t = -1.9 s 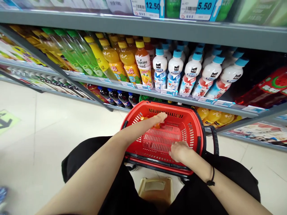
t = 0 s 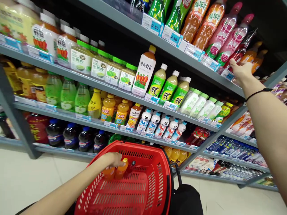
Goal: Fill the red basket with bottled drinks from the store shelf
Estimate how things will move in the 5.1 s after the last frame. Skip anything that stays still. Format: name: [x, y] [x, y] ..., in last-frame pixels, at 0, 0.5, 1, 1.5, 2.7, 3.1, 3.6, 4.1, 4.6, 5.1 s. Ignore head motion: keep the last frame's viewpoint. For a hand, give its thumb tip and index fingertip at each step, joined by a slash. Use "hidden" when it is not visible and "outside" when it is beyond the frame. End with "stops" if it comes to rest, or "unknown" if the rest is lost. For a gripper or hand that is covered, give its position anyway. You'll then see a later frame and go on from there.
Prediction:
red Sting drink bottle: hidden [253, 60] [194, 120] [142, 166] [144, 157] [141, 155] [142, 153] [143, 153] [142, 153] [140, 154]
left hand: [123, 167]/[114, 167] [122, 166]/[115, 166] [133, 151]/[130, 153] [149, 160]/[145, 156] [146, 146]/[147, 142] [143, 150]/[144, 139] [143, 153]/[144, 142] [144, 155]/[145, 144] [144, 154]/[144, 145] [139, 143]/[142, 142]

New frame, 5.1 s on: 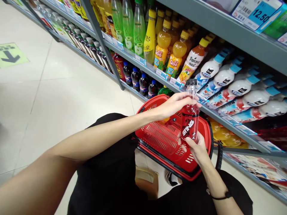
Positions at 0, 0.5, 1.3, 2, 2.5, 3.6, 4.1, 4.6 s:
red Sting drink bottle: [190, 116] [193, 121] [188, 119] [184, 114] [188, 121] [192, 133] [182, 128] hidden
left hand: [197, 101]/[199, 102] [199, 97]/[200, 102] [192, 91]/[191, 96] [187, 87]/[187, 94] [190, 91]/[190, 95] [192, 129]/[195, 123] [182, 127]/[182, 125] [180, 126]/[179, 122]
right hand: [185, 137]/[184, 133] [203, 134]/[181, 132] [195, 139]/[188, 121] [182, 138]/[197, 122] [204, 128]/[183, 128] [194, 133]/[190, 135] [186, 133]/[187, 134] [178, 133]/[181, 131]

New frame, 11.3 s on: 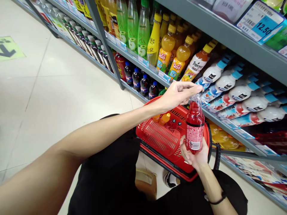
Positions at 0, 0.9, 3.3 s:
red Sting drink bottle: [195, 124] [194, 123] [186, 134]
left hand: [202, 89]/[202, 94] [201, 88]/[201, 96] [187, 129]/[185, 125]
right hand: [198, 133]/[180, 144] [197, 133]/[181, 143] [193, 136]/[194, 135]

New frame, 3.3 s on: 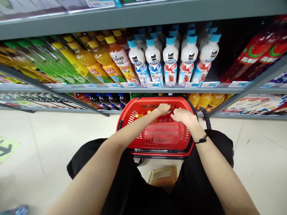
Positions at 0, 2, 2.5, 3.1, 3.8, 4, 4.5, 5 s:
red Sting drink bottle: [171, 116] [160, 117] [160, 117] [160, 117] hidden hidden hidden hidden
red Sting drink bottle: hidden hidden hidden hidden [136, 117] [137, 109] [131, 118] [132, 118]

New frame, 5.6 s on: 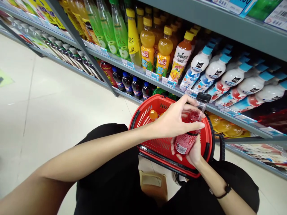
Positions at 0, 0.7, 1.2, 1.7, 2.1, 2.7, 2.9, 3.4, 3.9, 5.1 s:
red Sting drink bottle: [189, 128] [189, 128] [189, 128] [189, 128] [189, 128] [189, 128] [189, 128] [189, 128] [188, 128] [180, 124]
left hand: [208, 129]/[197, 109] [208, 130]/[196, 110] [209, 130]/[197, 111] [208, 130]/[197, 111] [209, 130]/[196, 111] [207, 130]/[196, 111] [208, 130]/[196, 111] [208, 130]/[195, 111] [207, 129]/[195, 111] [190, 110]/[191, 99]
right hand: [197, 128]/[172, 143] [197, 128]/[170, 140] [195, 128]/[170, 140] [195, 128]/[171, 140] [195, 128]/[171, 140] [198, 129]/[171, 141] [197, 128]/[170, 141] [196, 128]/[171, 143] [196, 129]/[171, 143] [184, 126]/[182, 130]

